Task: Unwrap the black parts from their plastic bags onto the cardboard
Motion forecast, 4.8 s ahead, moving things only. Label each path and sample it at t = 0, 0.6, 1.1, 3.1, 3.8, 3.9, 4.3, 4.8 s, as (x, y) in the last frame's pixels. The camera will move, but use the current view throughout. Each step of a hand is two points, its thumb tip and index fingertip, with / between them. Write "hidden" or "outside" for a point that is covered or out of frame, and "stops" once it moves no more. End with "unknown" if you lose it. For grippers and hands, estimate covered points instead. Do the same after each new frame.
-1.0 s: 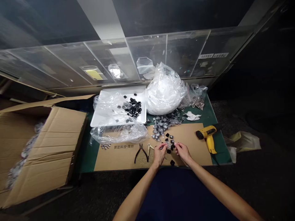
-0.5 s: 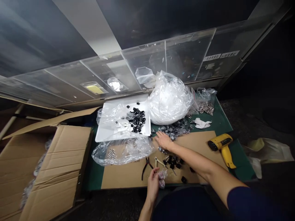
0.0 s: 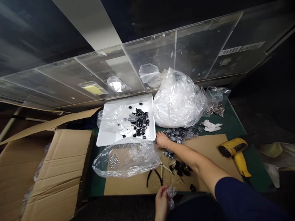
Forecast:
bunch of empty clear plastic bags: (171, 196) (174, 190) (182, 194) (180, 186) (183, 192) (183, 192) (181, 192) (184, 187)
small black part in clear wrapper: hidden (180, 149) (191, 154) hidden hidden hidden hidden hidden
left hand: (169, 190)/(168, 188) (170, 180)/(172, 183) (182, 179)/(181, 181) (182, 175)/(178, 177) (185, 175)/(185, 174) (187, 176)/(186, 173) (186, 181)/(185, 183) (188, 177)/(186, 176)
right hand: (156, 145)/(157, 140) (179, 150)/(179, 146) (196, 153)/(194, 149) (205, 172)/(204, 171) (192, 174)/(192, 175) (191, 178)/(192, 177) (193, 178)/(193, 177) (200, 166)/(200, 165)

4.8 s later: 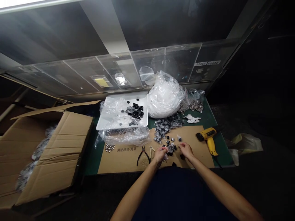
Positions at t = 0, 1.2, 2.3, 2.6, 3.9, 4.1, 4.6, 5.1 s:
small black part in clear wrapper: hidden hidden hidden hidden hidden hidden (166, 129) (168, 136)
left hand: (169, 150)/(168, 150) (168, 151)/(167, 150) (169, 151)/(167, 147) (166, 148)/(165, 151) (165, 147)/(164, 147) (166, 146)/(165, 146) (165, 151)/(166, 151) (164, 145)/(163, 146)
right hand: (179, 145)/(180, 145) (169, 149)/(170, 150) (175, 147)/(175, 147) (173, 136)/(173, 134) (173, 146)/(173, 146) (174, 143)/(173, 144) (166, 129)/(167, 129) (170, 135)/(169, 137)

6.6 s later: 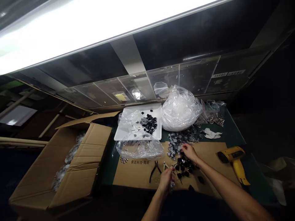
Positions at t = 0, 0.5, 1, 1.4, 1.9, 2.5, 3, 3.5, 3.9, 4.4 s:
bunch of empty clear plastic bags: (172, 182) (176, 176) (175, 180) (176, 178) (180, 175) (175, 187) (179, 177) (178, 183) (178, 183) (182, 176)
small black part in clear wrapper: (182, 147) (182, 162) (180, 166) (184, 166) hidden hidden hidden hidden hidden hidden
small black part in clear wrapper: hidden hidden hidden hidden hidden (181, 149) (182, 167) (182, 171) (183, 170) hidden
left hand: (172, 165)/(175, 169) (178, 162)/(181, 164) (177, 167)/(178, 168) (179, 167)/(178, 169) (181, 166)/(180, 166) (174, 172)/(173, 176) (181, 166)/(181, 166) (181, 173)/(180, 172) (180, 174)/(178, 173) (178, 167)/(178, 167)
right hand: (182, 147)/(181, 148) (185, 162)/(185, 160) (183, 168)/(183, 170) (190, 165)/(190, 166) (187, 160)/(186, 158) (183, 148)/(182, 149) (183, 167)/(182, 165) (184, 171)/(182, 168) (192, 168)/(189, 168) (187, 154)/(184, 149)

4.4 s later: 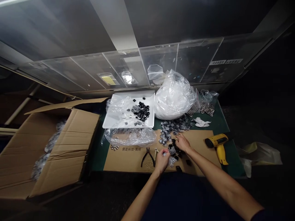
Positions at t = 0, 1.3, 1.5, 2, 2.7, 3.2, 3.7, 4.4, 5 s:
bunch of empty clear plastic bags: (171, 161) (169, 163) (171, 162) (172, 159) (171, 162) (169, 164) (171, 162) (169, 160) (165, 166)
small black part in clear wrapper: (176, 134) (174, 154) (175, 152) hidden hidden hidden hidden hidden hidden
small black part in clear wrapper: hidden hidden hidden (180, 132) (172, 149) (172, 155) (173, 153) hidden hidden
left hand: (169, 153)/(169, 153) (169, 154)/(169, 155) (171, 153)/(171, 154) (170, 152)/(169, 152) (171, 150)/(170, 149) (170, 155)/(170, 154) (169, 154)/(169, 154) (167, 152)/(166, 153) (166, 157)/(162, 162)
right hand: (177, 141)/(175, 137) (179, 155)/(177, 153) (182, 153)/(180, 152) (180, 138)/(178, 134) (176, 149)/(175, 150) (175, 156)/(175, 157) (177, 155)/(176, 154) (173, 143)/(169, 140) (171, 146)/(169, 143)

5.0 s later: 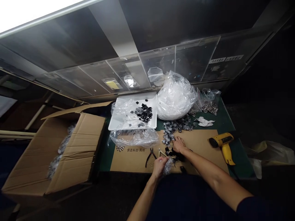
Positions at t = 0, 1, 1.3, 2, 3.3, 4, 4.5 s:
bunch of empty clear plastic bags: (168, 166) (171, 166) (170, 165) (173, 160) (171, 163) (170, 162) hidden
small black part in clear wrapper: (174, 139) (173, 156) (174, 156) hidden hidden hidden hidden
left hand: (168, 157)/(165, 162) (173, 156)/(172, 154) (172, 155)/(171, 155) (176, 153)/(175, 153) (171, 154)/(171, 154) (169, 153)/(168, 152) unknown
right hand: (174, 146)/(172, 143) (176, 156)/(175, 155) (177, 155)/(176, 154) (186, 151)/(185, 151) (184, 155)/(182, 153) (179, 152)/(176, 150) (168, 153)/(166, 150)

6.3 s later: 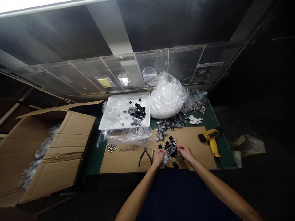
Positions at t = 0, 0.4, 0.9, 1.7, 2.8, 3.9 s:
bunch of empty clear plastic bags: (166, 160) (169, 153) (164, 172) (165, 159) (164, 157) (175, 149)
handful of black square parts: hidden hidden (176, 165) (188, 157) hidden (181, 144)
left hand: (166, 150)/(165, 152) (168, 144)/(168, 145) (164, 167)/(161, 167) (171, 156)/(171, 156) (163, 152)/(162, 146) (173, 143)/(169, 138)
right hand: (177, 150)/(177, 148) (181, 151)/(179, 150) (177, 170)/(178, 161) (186, 160)/(190, 154) unknown

